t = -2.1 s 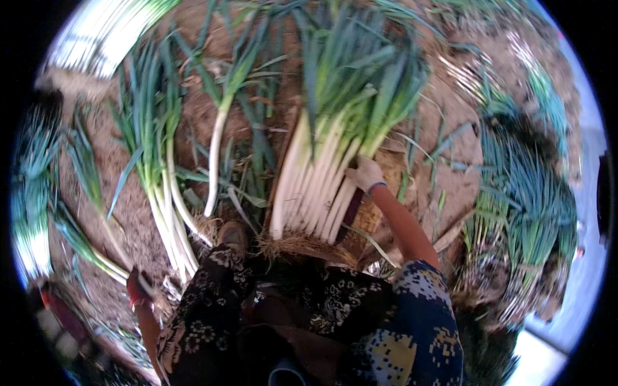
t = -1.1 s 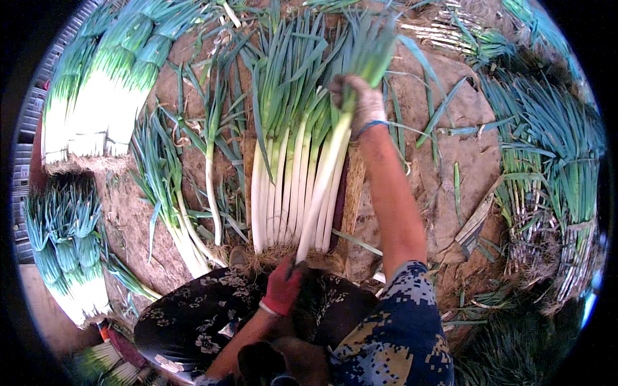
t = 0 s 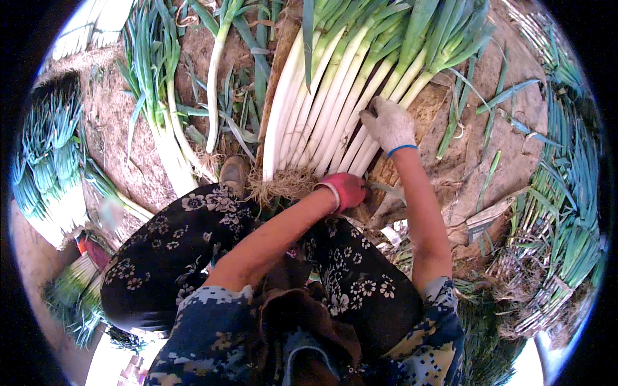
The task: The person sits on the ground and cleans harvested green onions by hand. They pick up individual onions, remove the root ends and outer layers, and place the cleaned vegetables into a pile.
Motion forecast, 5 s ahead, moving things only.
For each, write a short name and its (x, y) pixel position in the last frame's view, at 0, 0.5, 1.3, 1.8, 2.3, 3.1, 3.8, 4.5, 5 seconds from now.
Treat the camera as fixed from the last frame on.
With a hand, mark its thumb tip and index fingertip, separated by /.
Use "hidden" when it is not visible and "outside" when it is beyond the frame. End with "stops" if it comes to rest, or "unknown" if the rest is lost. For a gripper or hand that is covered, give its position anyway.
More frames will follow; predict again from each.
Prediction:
pair of peeled green onions: (114, 195) (114, 195) (114, 195) (118, 204) (78, 221) (87, 234) (87, 266) hidden (452, 87)
left hand: (365, 195)/(355, 188) (362, 195)/(362, 191) (136, 215)/(138, 215) (174, 221)/(170, 228) (122, 221)/(128, 219) (122, 247)/(131, 231) (111, 261)/(114, 254) (232, 348)/(220, 302) (374, 186)/(362, 156)
right hand: (364, 115)/(376, 111) (366, 124)/(374, 119) (379, 127)/(380, 114) (384, 125)/(390, 113) (363, 76)/(375, 69) (115, 233)/(131, 217) (117, 273)/(131, 247) unknown

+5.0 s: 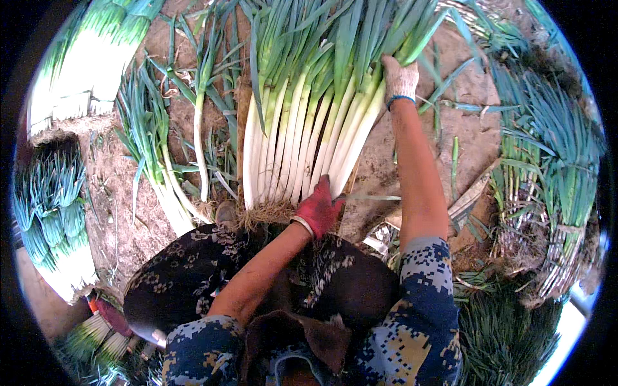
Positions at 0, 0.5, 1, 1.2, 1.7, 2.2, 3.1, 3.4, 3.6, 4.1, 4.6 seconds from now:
pair of peeled green onions: (372, 96) (363, 107) (362, 101) (365, 106) (361, 110) hidden hidden hidden hidden hidden hidden
peeled green onion: (200, 99) (200, 99) (200, 99) (200, 99) (200, 99) (200, 99) (180, 155) (180, 164) (177, 157) (150, 183) (67, 139)
bunch of peeled green onions: (154, 166) (154, 166) (154, 166) (154, 166) (154, 166) (154, 166) (167, 178) (163, 182) (161, 177) (141, 196) (50, 157)
left hand: (339, 199)/(323, 178) (345, 201)/(328, 198) (345, 205)/(324, 197) (343, 204)/(324, 194) (331, 203)/(323, 192) (168, 194)/(165, 198) (195, 218)/(190, 219) (192, 222)/(191, 219) (189, 221)/(187, 216) (177, 248)/(189, 247) (79, 243)/(87, 220)
right hand: (381, 54)/(393, 51) (367, 73)/(387, 70) (366, 81)/(381, 81) (371, 81)/(387, 78) (336, 135)/(341, 131) (199, 149)/(213, 139) (195, 203)/(201, 191) (192, 210)/(199, 197) (187, 207)/(192, 202) (161, 226)/(171, 223) (60, 209)/(65, 190)

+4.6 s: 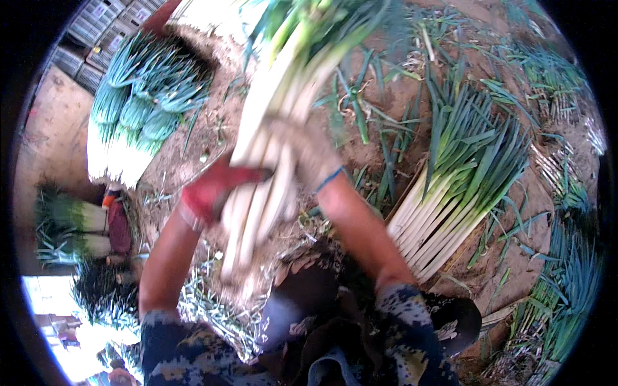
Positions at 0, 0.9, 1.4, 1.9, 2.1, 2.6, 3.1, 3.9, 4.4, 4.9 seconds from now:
peeled green onion: (314, 82) (358, 144) (357, 150) (353, 151) (354, 141) (358, 144) (411, 82) (454, 201) (456, 198) (459, 202)
bunch of peeled green onions: (288, 72) (337, 146) (335, 147) (329, 150) (330, 140) (333, 141) (402, 79) (437, 195) (444, 192) (443, 195)
left hand: (268, 171)/(273, 159) (332, 189)/(334, 198) (328, 212)/(332, 219) (315, 214)/(318, 222) (318, 198)/(327, 205) (325, 211)/(330, 219) (386, 172)/(382, 168) (400, 257)/(384, 243) (397, 250)/(394, 230) (403, 243)/(395, 238)
right hand: (269, 124)/(266, 111) (336, 187)/(340, 184) (332, 201)/(345, 199) (323, 207)/(327, 207) (330, 194)/(331, 193) (330, 185)/(332, 193) (385, 107)/(379, 101) (415, 224)/(431, 225) (416, 221)/(431, 226) (427, 236)/(432, 236)

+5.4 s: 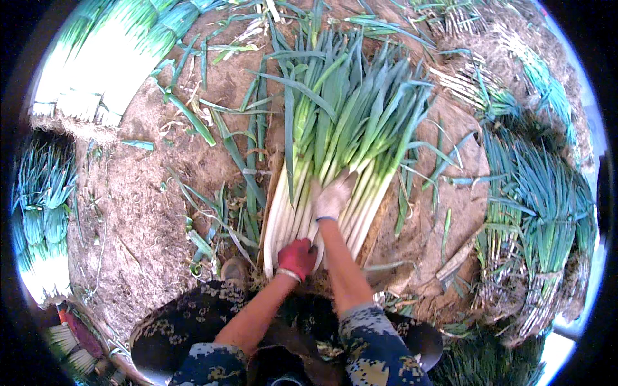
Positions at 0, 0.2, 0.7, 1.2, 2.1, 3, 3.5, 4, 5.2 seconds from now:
bunch of peeled green onions: (328, 169) (323, 168) (329, 175) (335, 173) (364, 158) (364, 158) (364, 158) hidden hidden
left hand: (315, 246)/(305, 246) (310, 251)/(303, 250) (316, 252)/(307, 252) (318, 250)/(308, 247) (308, 267)/(298, 244) (295, 300)/(291, 290) (375, 276)/(364, 278) (573, 202)/(549, 199) (510, 132)/(498, 124)
right hand: (317, 179)/(350, 169) (310, 184)/(343, 168) (340, 84)/(355, 79) (300, 122)/(302, 119) (345, 309)/(345, 286) (368, 308)/(374, 296) (472, 357)/(464, 348) (467, 374)/(463, 370) (511, 293)/(504, 294)

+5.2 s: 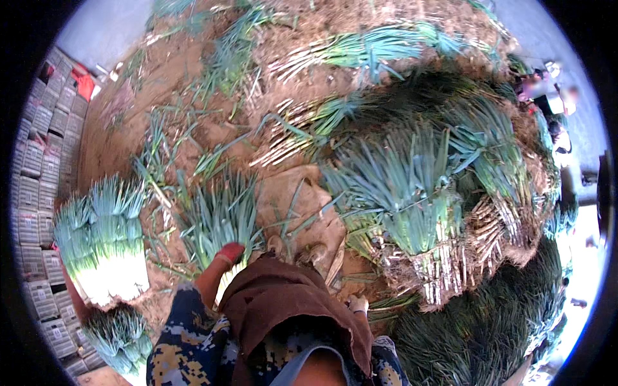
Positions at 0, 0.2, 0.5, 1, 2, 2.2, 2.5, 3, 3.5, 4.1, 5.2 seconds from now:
bundle of unpeeled green onions: (317, 121) (317, 121) (317, 121) (317, 121) (317, 133) (319, 133) (323, 132) (316, 143) (327, 136) (328, 140) (311, 212)
left hand: (245, 253)/(241, 250) (234, 270)/(232, 270) (256, 234)/(255, 234) (240, 207)/(241, 210) (255, 184)/(255, 191) (261, 184)/(260, 181) (261, 171)/(260, 175) (258, 165)/(257, 169) (260, 159)/(259, 163) (292, 149)/(306, 157) (282, 201)/(286, 210)
right hand: (351, 297)/(355, 295) (374, 270)/(376, 267) (375, 266)/(381, 265) (359, 225)/(365, 231) (348, 105)/(354, 108) (348, 103)/(349, 107) (350, 99)/(351, 103) (352, 110)/(356, 106) (353, 122)/(353, 128) (337, 116)/(338, 119) (310, 220)/(314, 224)

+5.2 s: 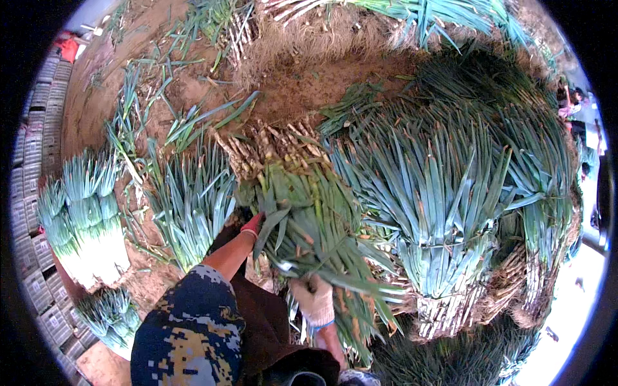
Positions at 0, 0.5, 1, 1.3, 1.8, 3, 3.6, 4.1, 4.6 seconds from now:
bundle of unpeeled green onions: (304, 212) (334, 176) (397, 228) (385, 258) (311, 209) stops
left hand: (263, 206)/(269, 214) (284, 180)/(310, 188) (330, 301)/(361, 306) (342, 326)/(363, 333) (282, 292)/(290, 290) (247, 333)/(248, 325) (245, 315)/(246, 308) (383, 308)/(379, 292) (451, 244)/(450, 228)
right hand: (292, 284)/(297, 288) (291, 311)/(302, 303) outside outside (359, 273)/(369, 259) (329, 335)/(329, 331) (356, 327)/(359, 324) (432, 312)/(437, 310) (438, 310)/(436, 308)

